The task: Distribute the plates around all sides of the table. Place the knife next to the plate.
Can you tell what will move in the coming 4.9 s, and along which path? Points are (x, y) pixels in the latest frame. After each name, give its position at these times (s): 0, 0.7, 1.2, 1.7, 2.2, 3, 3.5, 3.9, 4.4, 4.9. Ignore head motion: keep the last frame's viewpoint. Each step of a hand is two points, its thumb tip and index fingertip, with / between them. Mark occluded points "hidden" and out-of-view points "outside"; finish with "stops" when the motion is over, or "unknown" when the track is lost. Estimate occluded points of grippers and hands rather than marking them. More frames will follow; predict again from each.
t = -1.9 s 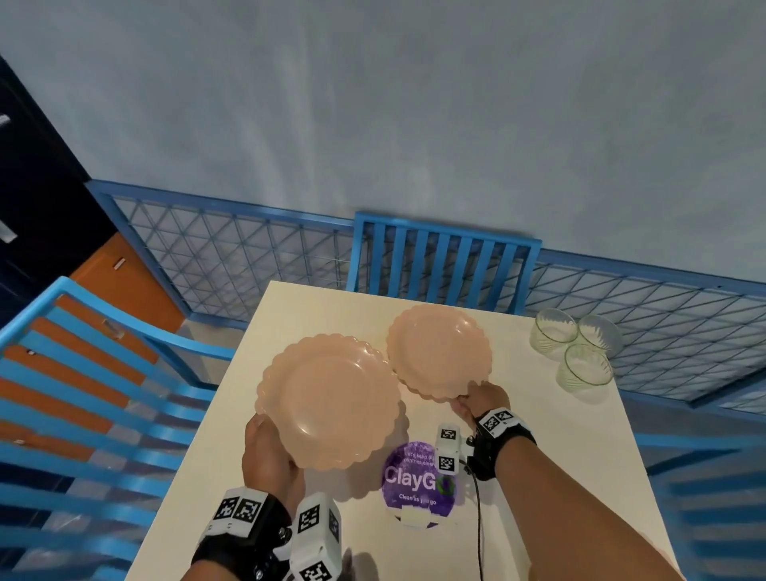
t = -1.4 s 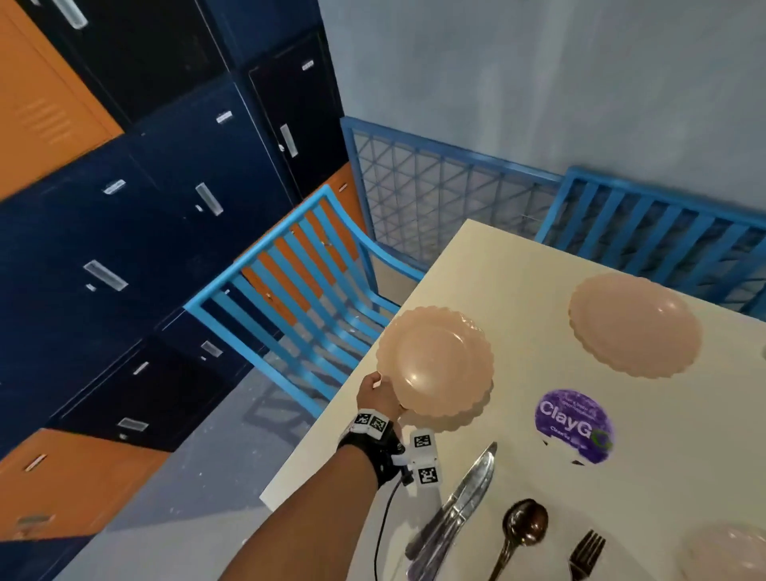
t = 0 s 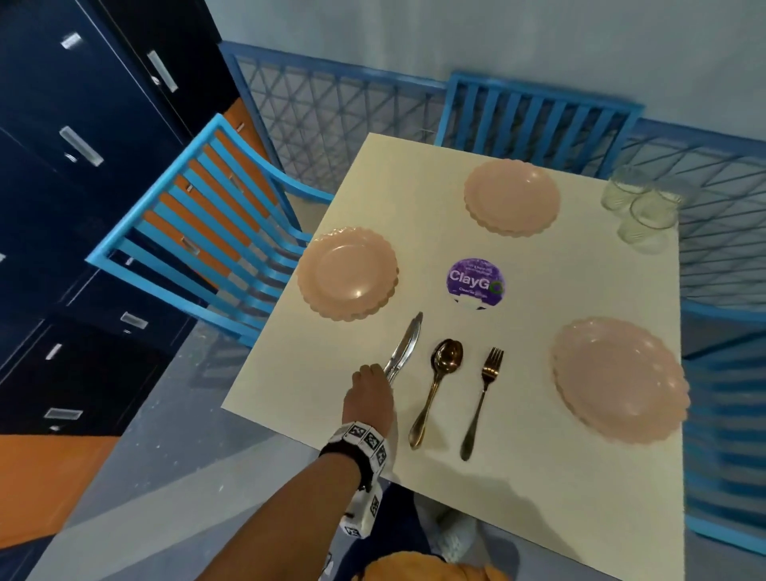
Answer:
silver table knife: hidden hidden hidden (453, 264) (568, 168) (500, 183) (463, 169) (442, 151) (472, 175) (523, 203)
silver table knife: hidden hidden hidden (483, 254) (644, 175) (607, 215) (564, 201) (496, 145) (582, 264) (605, 299)

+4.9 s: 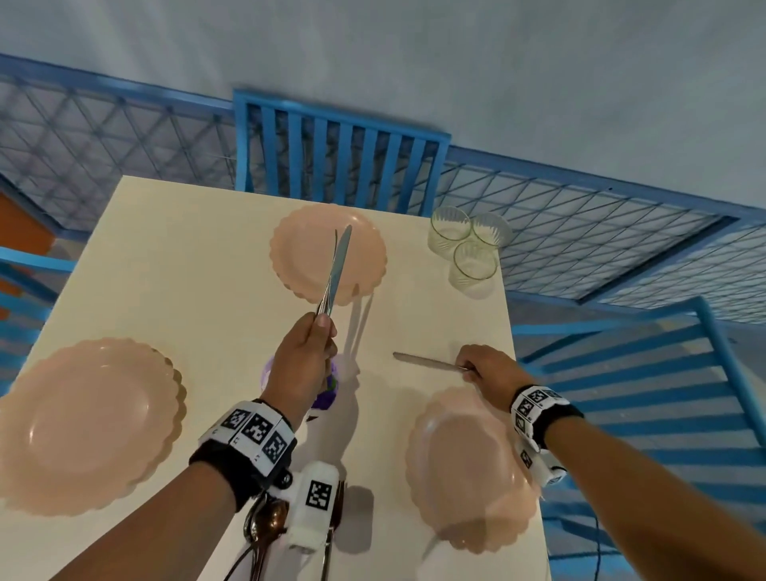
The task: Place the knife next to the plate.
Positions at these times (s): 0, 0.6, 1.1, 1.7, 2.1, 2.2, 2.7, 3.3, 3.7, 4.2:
silver table knife: (326, 294) (321, 302) (321, 304) (269, 288) (196, 257) (179, 256) (155, 218) (172, 237) (182, 240) (180, 246)
silver table knife: hidden hidden hidden (313, 293) (250, 249) (248, 241) (244, 235) (247, 246) stops
left hand: (321, 316)/(330, 339) (316, 325)/(327, 349) (316, 328)/(326, 351) (286, 313)/(300, 329) (227, 278)/(244, 290) (202, 275)/(220, 288) (164, 233)/(187, 250) (182, 251)/(198, 266) (194, 259)/(207, 274) (192, 266)/(204, 279)
right hand: (468, 375)/(462, 373) (469, 377)/(460, 373) (471, 377)/(459, 373) (412, 330)/(407, 324) (242, 276)/(239, 295) (242, 253)/(239, 272) (265, 208)/(251, 210) (259, 222)/(247, 224) stops

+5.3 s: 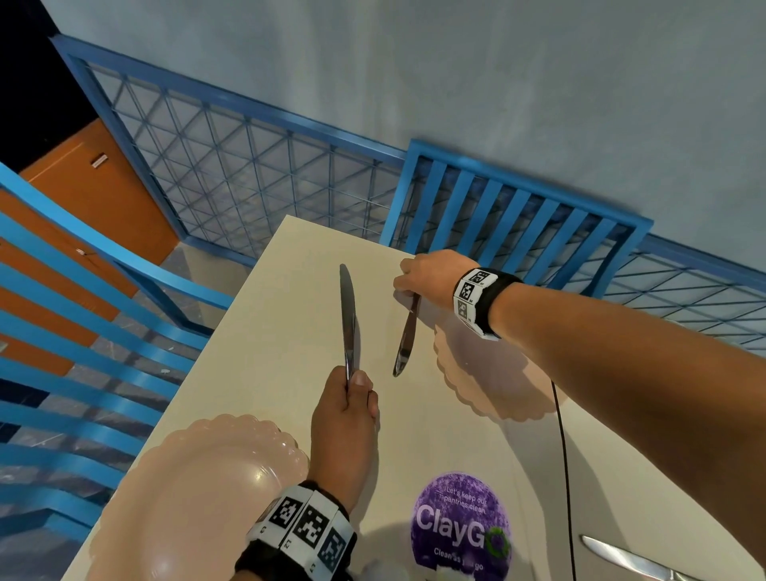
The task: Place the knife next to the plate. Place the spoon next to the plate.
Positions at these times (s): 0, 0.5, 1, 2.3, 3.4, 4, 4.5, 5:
silver table knife: (348, 344) (353, 349) hidden hidden hidden outside stops
left hand: (357, 371)/(371, 394) (332, 387)/(354, 395) unknown
right hand: (428, 297)/(415, 290) (461, 283)/(426, 249) unknown

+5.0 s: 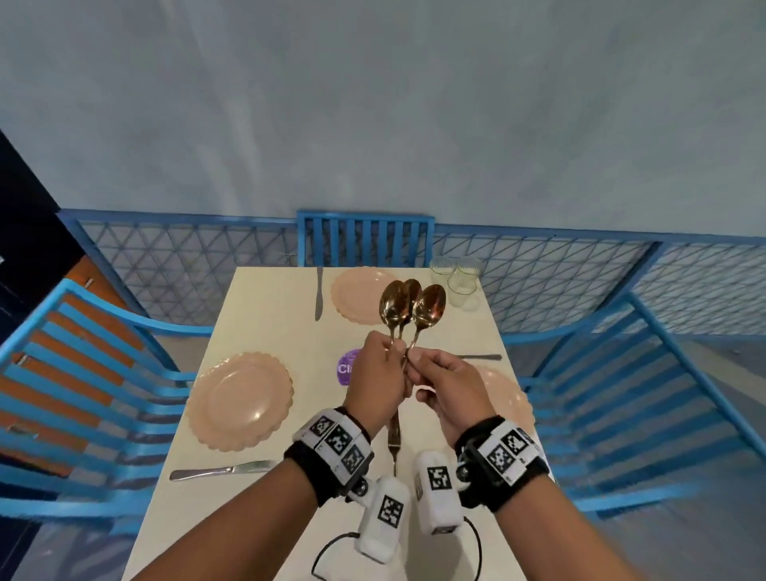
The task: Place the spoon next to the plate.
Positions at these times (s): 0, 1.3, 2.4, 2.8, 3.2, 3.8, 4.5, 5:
gold spoon: (391, 332) (389, 333) (389, 335) (380, 318) (341, 320) (281, 275) (272, 278) (272, 285)
gold spoon: (416, 335) (448, 343) (450, 350) (455, 350) stops
gold spoon: (405, 321) (397, 327) (397, 329) (389, 314) (374, 318) (320, 284) (309, 293) (313, 295)
left hand: (397, 339)/(399, 351) (395, 341)/(396, 342) (396, 340)/(397, 346) (382, 327)/(384, 335) (339, 333)/(343, 331) (281, 287)/(284, 283) (272, 288)/(274, 285) (272, 294)/(275, 291)
right hand: (411, 356)/(403, 359) (464, 338)/(458, 342) (469, 344)/(459, 348) (411, 327)/(400, 323) (368, 347)/(355, 345) (323, 280)/(318, 278) (311, 285)/(313, 288) (316, 283)/(319, 280)

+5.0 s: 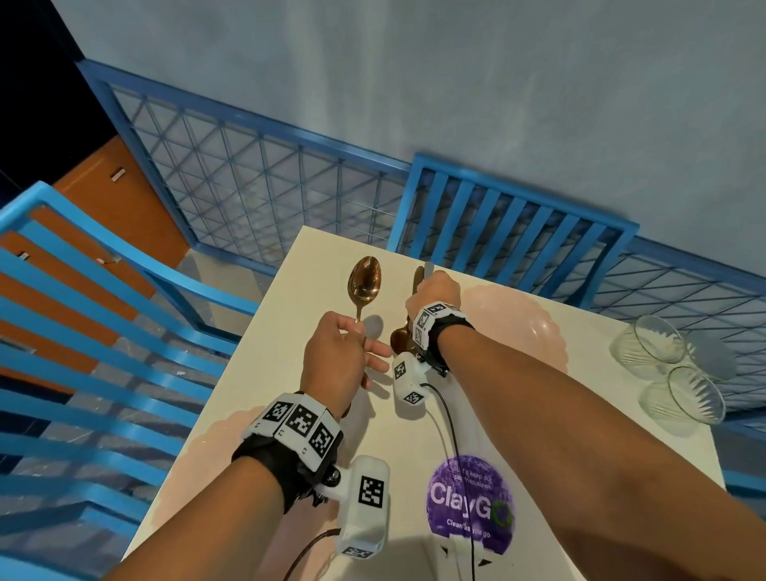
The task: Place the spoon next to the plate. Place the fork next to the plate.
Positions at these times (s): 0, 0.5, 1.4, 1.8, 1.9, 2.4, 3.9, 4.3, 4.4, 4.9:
gold spoon: (359, 313) (360, 329) hidden hidden hidden hidden outside stops
left hand: (354, 330)/(361, 328) (352, 346)/(360, 349) unknown
right hand: (421, 295)/(426, 289) (430, 286)/(442, 280) unknown

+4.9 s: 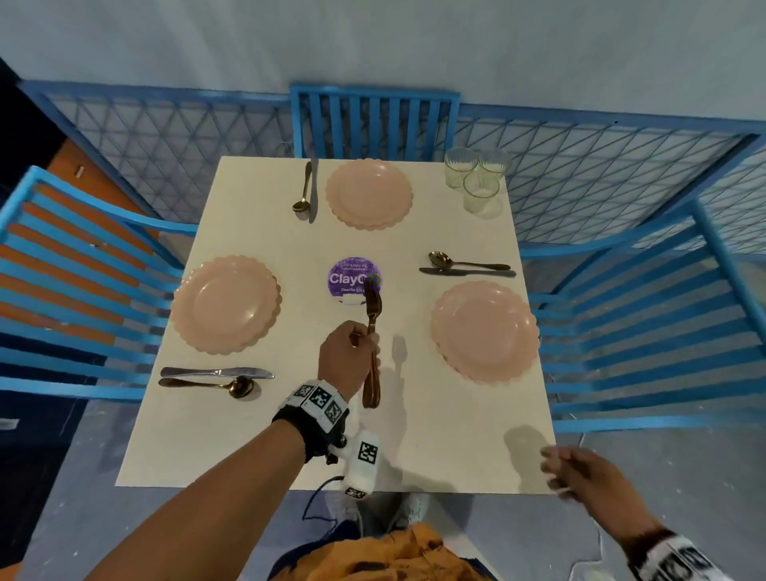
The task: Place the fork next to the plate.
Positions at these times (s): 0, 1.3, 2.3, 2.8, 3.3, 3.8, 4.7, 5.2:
gold fork: hidden (402, 301) (397, 312) (368, 274) (352, 185) (371, 168) (371, 180) (342, 182)
gold fork: hidden (476, 395) (468, 399) (474, 386) (481, 371) hidden hidden hidden
gold fork: hidden hidden hidden (420, 298) (422, 245) (428, 187) (421, 195) (414, 183)

